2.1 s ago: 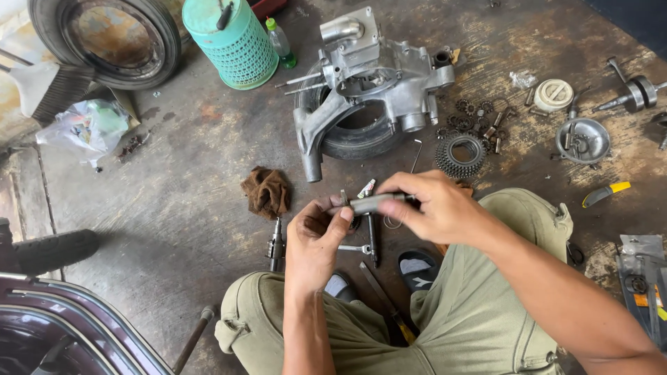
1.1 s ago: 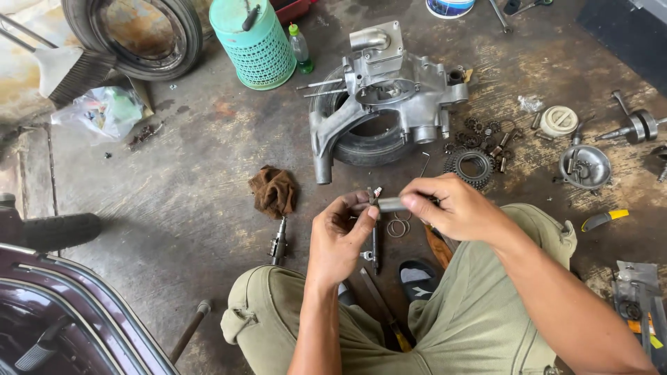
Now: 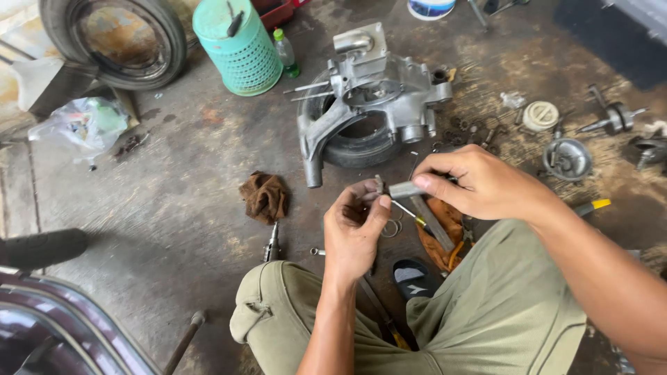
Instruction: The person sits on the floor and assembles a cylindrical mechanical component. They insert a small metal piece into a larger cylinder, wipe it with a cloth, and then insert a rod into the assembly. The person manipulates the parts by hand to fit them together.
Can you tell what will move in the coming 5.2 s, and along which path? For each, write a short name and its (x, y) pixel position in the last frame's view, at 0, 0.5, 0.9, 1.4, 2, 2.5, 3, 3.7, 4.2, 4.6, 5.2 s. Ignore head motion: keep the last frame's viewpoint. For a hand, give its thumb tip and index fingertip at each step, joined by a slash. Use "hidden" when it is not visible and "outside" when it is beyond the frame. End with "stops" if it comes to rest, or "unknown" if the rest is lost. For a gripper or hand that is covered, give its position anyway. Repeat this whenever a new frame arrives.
short grey metal rod: (409, 189) (403, 180) (401, 163) (391, 176) (389, 178) (380, 183) (395, 174) (466, 186) (474, 198) (470, 196) (469, 196)
small cross-shaped metal piece: (379, 189) (373, 181) (377, 162) (368, 174) (367, 180) (365, 184) (374, 178) (448, 188) (456, 198) stops
flat rusty metal bar: (434, 224) (434, 224) (434, 224) (434, 224) (434, 224) (434, 224) (434, 224) (434, 224) (408, 171) (399, 154) (395, 156)
yellow and black screwdriver: (419, 222) (419, 222) (419, 222) (419, 222) (419, 222) (419, 222) (419, 222) (419, 222) (419, 222) (409, 217) (413, 196)
left hand: (387, 200)/(379, 189) (378, 190)/(372, 182) (382, 166)/(376, 164) (371, 179)/(368, 179) (349, 176)/(350, 173) (363, 185)/(363, 187) (353, 177)/(356, 184) (391, 191)/(385, 202) (416, 207)/(399, 206) (403, 188)/(383, 185) (425, 201)/(410, 192)
right hand: (420, 183)/(418, 191) (415, 167)/(407, 173) (399, 163)/(396, 161) (390, 181)/(386, 172) (380, 187)/(378, 181) (369, 187)/(367, 177) (380, 177)/(378, 174) (460, 184)/(459, 181) (467, 197)/(466, 195) (462, 195)/(461, 193) (461, 195)/(459, 194)

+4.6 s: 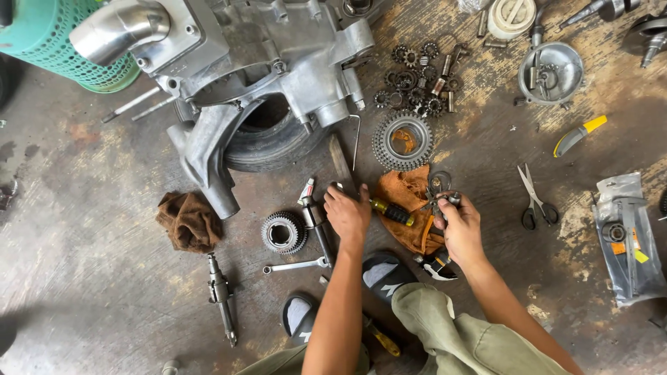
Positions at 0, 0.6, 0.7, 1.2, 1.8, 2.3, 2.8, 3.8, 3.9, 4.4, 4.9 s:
short grey metal rod: (451, 199) (449, 200) (448, 201) (455, 193) (456, 198) (427, 210) (426, 207) (416, 214) (415, 217) (413, 218) (410, 219)
small cross-shaped metal piece: (432, 198) (429, 203) (430, 202) (432, 196) (434, 197) (407, 206) (397, 216) (383, 216) (388, 215) (393, 217) (389, 222)
orange cloth: (410, 205) (410, 205) (410, 205) (410, 205) (382, 200) (384, 208) (363, 215) (364, 203) (366, 202) (379, 197) (369, 193)
yellow and black screwdriver: (381, 207) (379, 197) (372, 191) (357, 174) (363, 171) stops
left hand: (364, 189)/(337, 190) (394, 207)/(373, 194) (384, 203)/(369, 188) (390, 200)/(379, 193) (375, 211)/(355, 197) (401, 219)/(393, 220) (339, 222)/(357, 214) (371, 218)/(372, 201) (375, 209)/(377, 196) (387, 217)/(383, 216) (376, 221)/(365, 186)
right hand: (440, 200)/(438, 195) (438, 201)/(436, 197) (438, 201)/(437, 196) (442, 192)/(441, 187) (443, 196)/(442, 191) (400, 212)/(399, 206) (406, 215)/(401, 212) (393, 228)/(397, 218) (387, 227)/(393, 218) (388, 231)/(391, 221) (391, 231)/(394, 224)

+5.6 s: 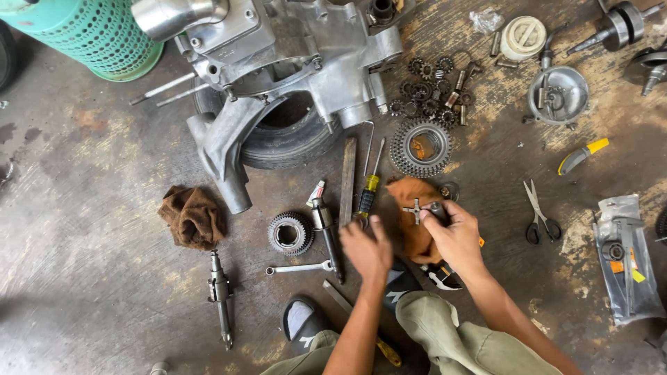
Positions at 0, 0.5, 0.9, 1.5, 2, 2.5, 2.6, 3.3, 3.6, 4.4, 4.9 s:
short grey metal rod: (438, 211) (420, 212) (406, 210) (484, 337) outside outside outside outside outside outside outside
small cross-shaped metal piece: (417, 210) (395, 210) (379, 211) (395, 330) outside outside outside outside outside outside outside
slotted steel cylinder with dark shaft: (324, 225) (321, 206) (333, 210) (294, 267) outside outside outside outside outside outside outside
left hand: (376, 219)/(362, 225) (338, 208)/(306, 203) (346, 220)/(319, 207) (305, 281)/(290, 248) outside/(283, 351) outside outside outside outside outside/(264, 374) outside/(265, 368)
right hand: (422, 217)/(423, 211) (400, 218)/(402, 211) (383, 221)/(386, 213) (425, 351)/(428, 332) outside outside outside outside outside outside outside

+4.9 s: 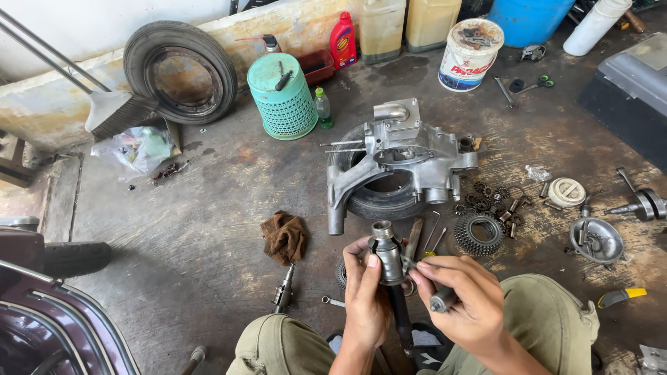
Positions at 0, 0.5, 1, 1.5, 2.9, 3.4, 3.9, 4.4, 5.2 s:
short grey metal rod: (443, 299) (451, 278) (460, 274) (453, 278) (447, 271) (449, 262) (453, 263) (462, 263) (457, 259)
small cross-shaped metal piece: (407, 262) (413, 255) (418, 252) (417, 257) (416, 252) (414, 252) (418, 254) (422, 256) (424, 256)
slotted steel cylinder with dark shaft: (388, 258) (393, 250) (397, 250) (396, 251) (398, 252) (398, 254) (400, 255) (406, 262) (405, 258)
left hand: (374, 259)/(376, 242) (389, 268)/(378, 239) (393, 269)/(380, 243) (394, 271)/(380, 245) (400, 271)/(379, 253) (401, 273)/(378, 251) (399, 274)/(381, 253) (411, 282)/(384, 263) (406, 278)/(385, 259)
right hand: (413, 277)/(425, 269) (420, 267)/(417, 248) (428, 262)/(425, 248) (422, 268)/(422, 252) (422, 263)/(422, 249) (424, 263)/(424, 250) (426, 265)/(425, 256) (432, 266)/(433, 256) (432, 268)/(432, 258)

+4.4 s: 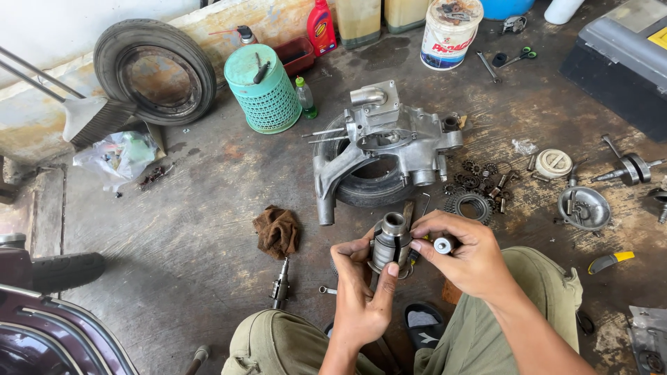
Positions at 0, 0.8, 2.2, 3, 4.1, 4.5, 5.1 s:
short grey metal rod: (445, 245) (440, 241) (434, 241) (433, 240) (431, 239) stops
left hand: (395, 268)/(367, 251) (390, 264)/(369, 247) (381, 257)/(369, 243) (376, 254)/(366, 240) (380, 253)/(362, 239) stops

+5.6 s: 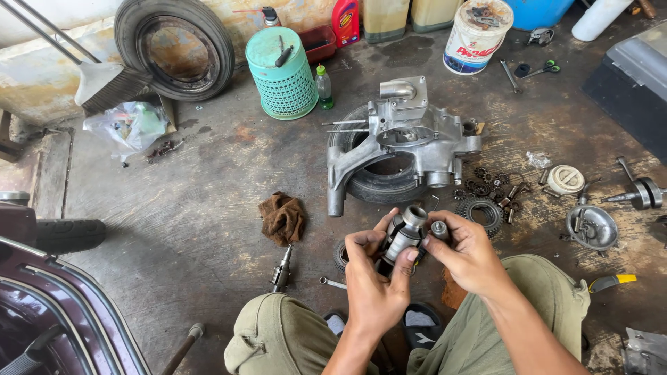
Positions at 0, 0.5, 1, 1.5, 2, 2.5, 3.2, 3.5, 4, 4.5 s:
short grey metal rod: (440, 230) (438, 230) (439, 238) (440, 236) (440, 236) (439, 235) (438, 238) (438, 237) (445, 237) (456, 232)
slotted steel cylinder with dark shaft: (402, 239) (404, 238) (397, 233) (397, 234) (397, 234) (396, 233) (396, 233) (397, 232) (401, 235) (389, 231)
left hand: (417, 254)/(380, 243) (413, 254)/(381, 247) (393, 244)/(375, 230) (395, 244)/(377, 233) (397, 244)/(377, 231) (392, 242)/(375, 229) (389, 243)/(377, 230) (391, 244)/(377, 230) (389, 241)/(384, 228) (379, 236)/(372, 211)
right hand: (427, 245)/(417, 223) (424, 245)/(415, 222) (421, 245)/(421, 235) (422, 244)/(420, 238) (422, 243)/(419, 237) (420, 242)/(419, 232) (419, 245)/(419, 236) (420, 245)/(418, 238) (430, 247)/(430, 241) (439, 239)/(438, 234)

